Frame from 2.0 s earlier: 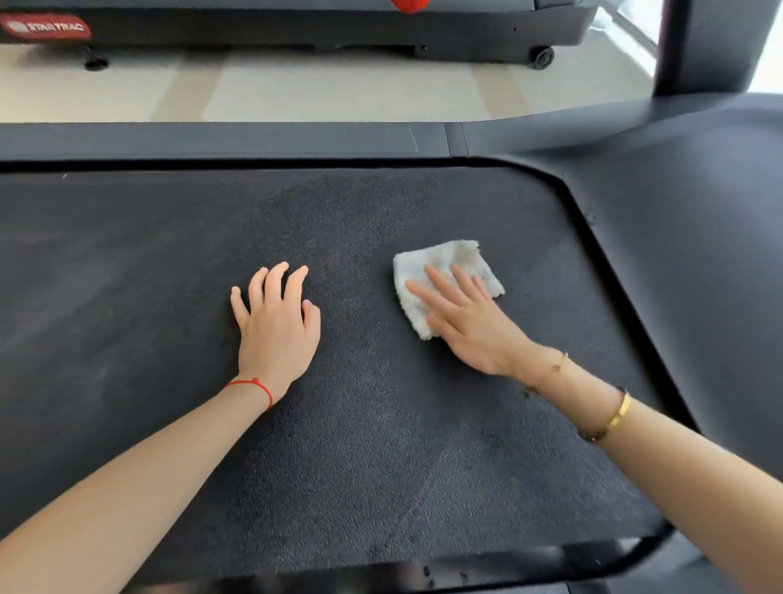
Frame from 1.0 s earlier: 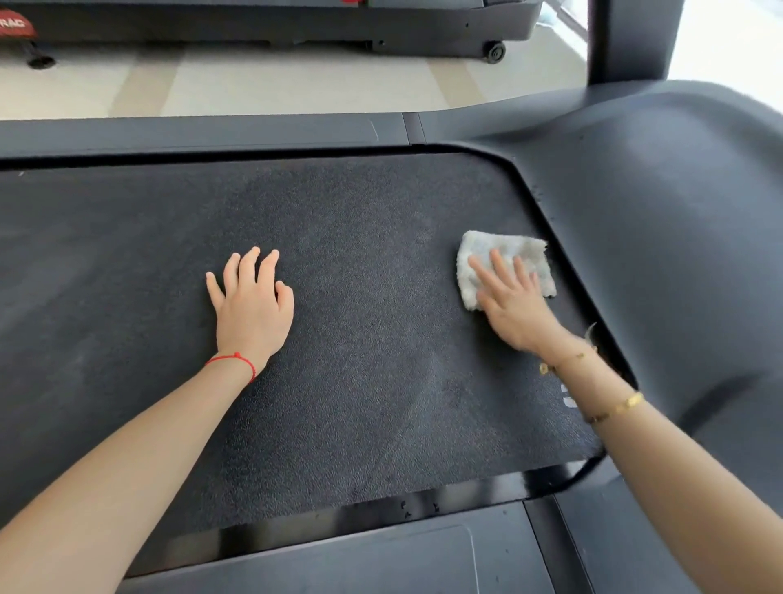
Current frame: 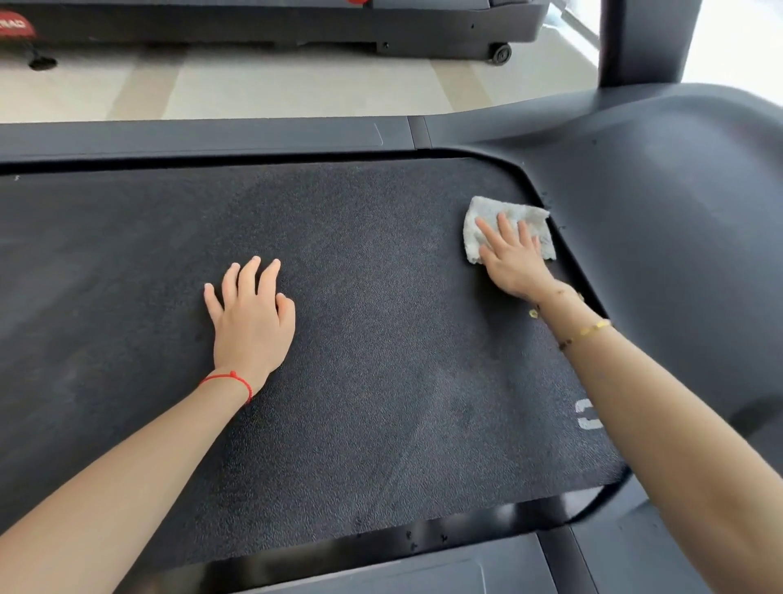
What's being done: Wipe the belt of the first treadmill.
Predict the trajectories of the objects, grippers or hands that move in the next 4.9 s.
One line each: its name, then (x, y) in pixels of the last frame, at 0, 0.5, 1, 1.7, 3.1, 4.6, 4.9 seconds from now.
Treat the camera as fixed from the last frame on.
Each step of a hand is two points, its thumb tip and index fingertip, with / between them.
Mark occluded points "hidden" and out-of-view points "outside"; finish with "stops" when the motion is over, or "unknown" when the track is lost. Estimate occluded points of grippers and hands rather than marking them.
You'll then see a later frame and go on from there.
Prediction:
white patterned cleaning cloth: (508, 233) (432, 304) (355, 474) (489, 463) (484, 387) (403, 215) (466, 175)
left hand: (275, 298)/(271, 265) (276, 298)/(270, 266) (276, 299)/(271, 268) (276, 300)/(270, 269) (352, 317)/(354, 286) stops
right hand: (485, 246)/(480, 220) (429, 329)/(407, 296) (351, 529)/(319, 478) (484, 492)/(465, 434) (473, 423)/(449, 377) (391, 234)/(376, 210) (443, 186)/(442, 168)

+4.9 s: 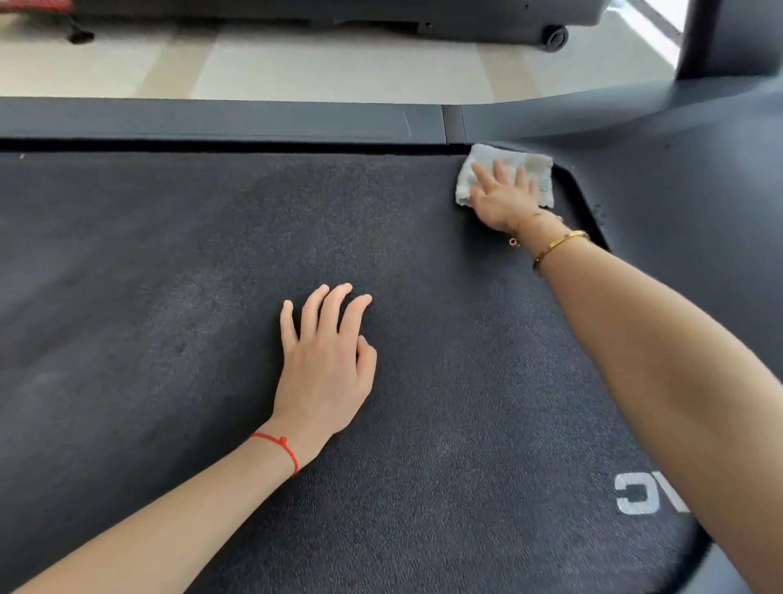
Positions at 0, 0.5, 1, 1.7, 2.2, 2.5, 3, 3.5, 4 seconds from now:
white patterned cleaning cloth: (505, 178) (464, 183) (449, 264) (507, 408) (522, 541) (613, 502) (575, 361) (385, 432) (158, 419)
left hand: (356, 338)/(359, 301) (358, 338)/(361, 303) (356, 340)/(361, 303) (354, 340)/(360, 301) (355, 340)/(361, 302) (355, 342)/(360, 303) (352, 342)/(357, 301) (181, 432)/(191, 372) outside
right hand: (477, 189)/(477, 167) (448, 201)/(441, 175) (432, 294)/(416, 257) (494, 442)/(474, 387) (495, 587)/(475, 518) (576, 526)/(567, 457) (538, 382)/(535, 333) (377, 482)/(340, 432) (148, 464)/(112, 418)

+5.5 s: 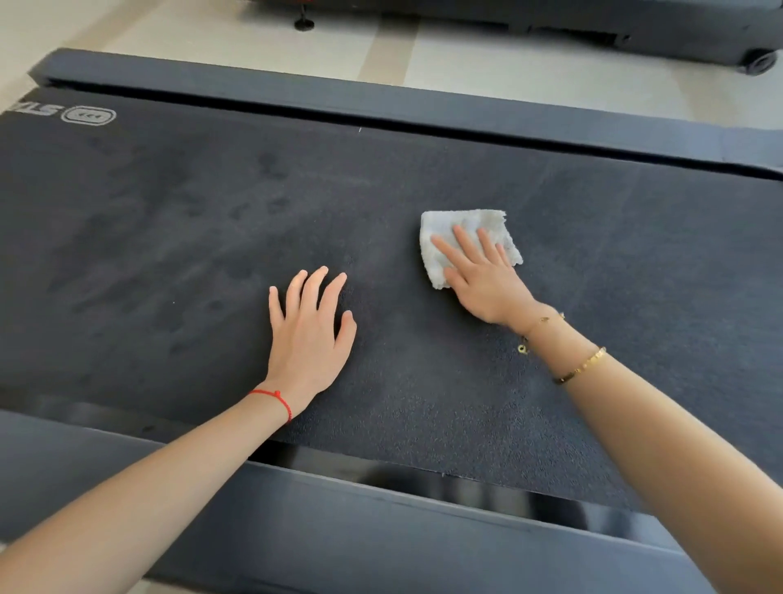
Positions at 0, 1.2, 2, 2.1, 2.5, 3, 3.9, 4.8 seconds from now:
white patterned cleaning cloth: (467, 246) (320, 221) (324, 300) (341, 300) (238, 348) (244, 319) (264, 219) (28, 283)
left hand: (342, 312)/(335, 277) (212, 284)/(207, 248) (179, 274)/(184, 238) (179, 274)/(183, 239) (179, 273)/(182, 238) (177, 273)/(177, 241) (74, 282)/(82, 251) outside
right hand: (452, 266)/(437, 235) (306, 247)/(290, 218) (308, 325)/(302, 284) (317, 320)/(319, 280) (218, 379)/(215, 334) (223, 349)/(217, 308) (244, 241)/(240, 211) (13, 315)/(2, 281)

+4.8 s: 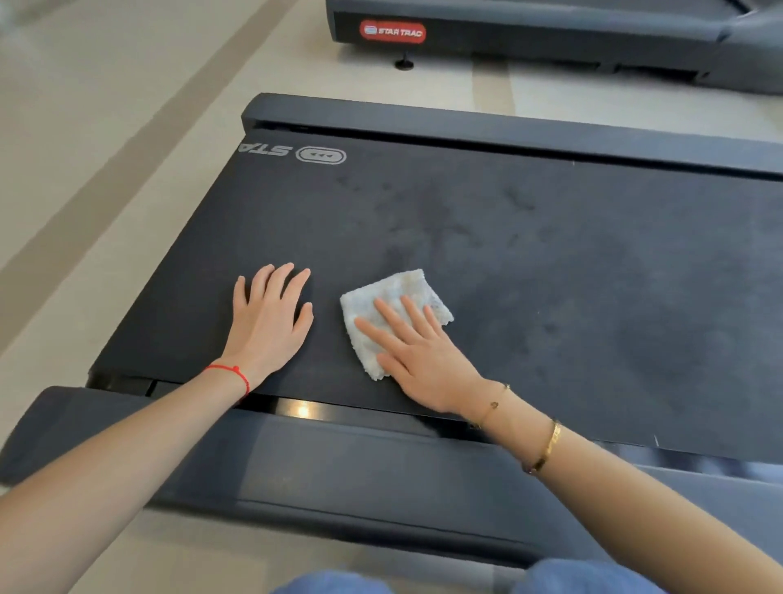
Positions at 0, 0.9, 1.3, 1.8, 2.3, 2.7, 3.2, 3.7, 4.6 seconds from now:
white patterned cleaning cloth: (393, 320) (428, 281) (376, 277) (408, 188) (370, 168) (317, 174) (355, 179) (372, 258) (285, 336)
left hand: (303, 306)/(299, 273) (300, 310)/(297, 278) (300, 311)/(296, 278) (254, 272)/(249, 246) (241, 259)/(239, 237) (241, 262)/(240, 240) (242, 262)/(241, 237) (242, 266)/(240, 238) (203, 315)/(216, 288)
right hand: (385, 350)/(364, 318) (417, 302)/(405, 271) (367, 304)/(350, 274) (389, 203)/(385, 182) (357, 183)/(349, 164) (306, 194)/(294, 172) (340, 196)/(332, 174) (352, 276)/(350, 246) (289, 322)/(337, 291)

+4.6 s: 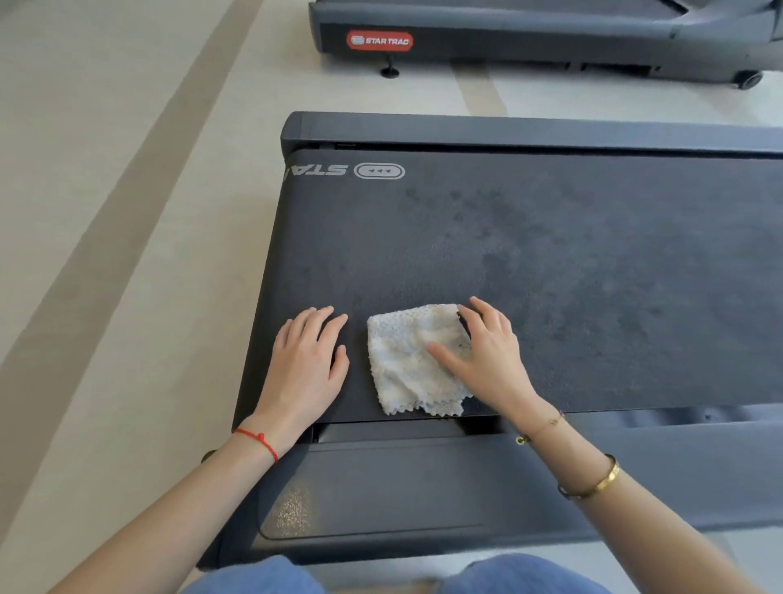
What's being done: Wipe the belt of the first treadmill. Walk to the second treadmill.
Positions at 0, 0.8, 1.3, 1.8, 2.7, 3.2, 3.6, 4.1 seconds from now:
white patterned cleaning cloth: (422, 358) (386, 310) hidden hidden hidden hidden hidden outside
left hand: (336, 349)/(339, 320) (270, 308)/(282, 289) unknown
right hand: (431, 343)/(460, 305) (392, 288)/(404, 279) unknown

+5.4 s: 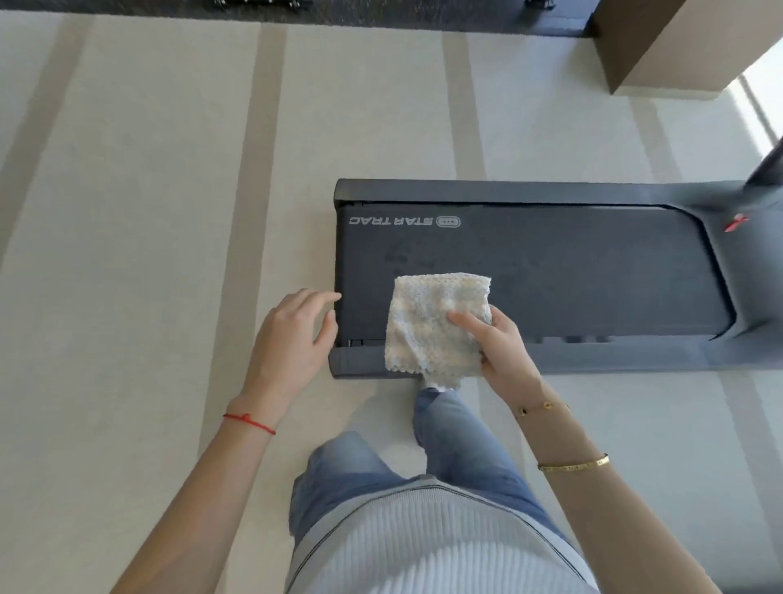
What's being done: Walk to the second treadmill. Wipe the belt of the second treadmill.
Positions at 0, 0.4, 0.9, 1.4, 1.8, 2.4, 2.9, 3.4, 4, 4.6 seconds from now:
white patterned cleaning cloth: (437, 326) (458, 259) (409, 271) (404, 278) (411, 257) (400, 247) (397, 230) (377, 226) (359, 237) (392, 235)
left hand: (325, 314)/(335, 299) (378, 253)/(380, 241) (369, 276)/(371, 267) (365, 285)/(364, 275) stops
right hand: (450, 312)/(452, 307) (465, 248)/(464, 250) (411, 265)/(416, 263) (404, 277)/(407, 258) (399, 262)/(396, 249) (389, 252)/(386, 239) (386, 235)/(382, 222) (366, 233)/(361, 220) (352, 245)/(344, 234) (382, 241)/(377, 229)

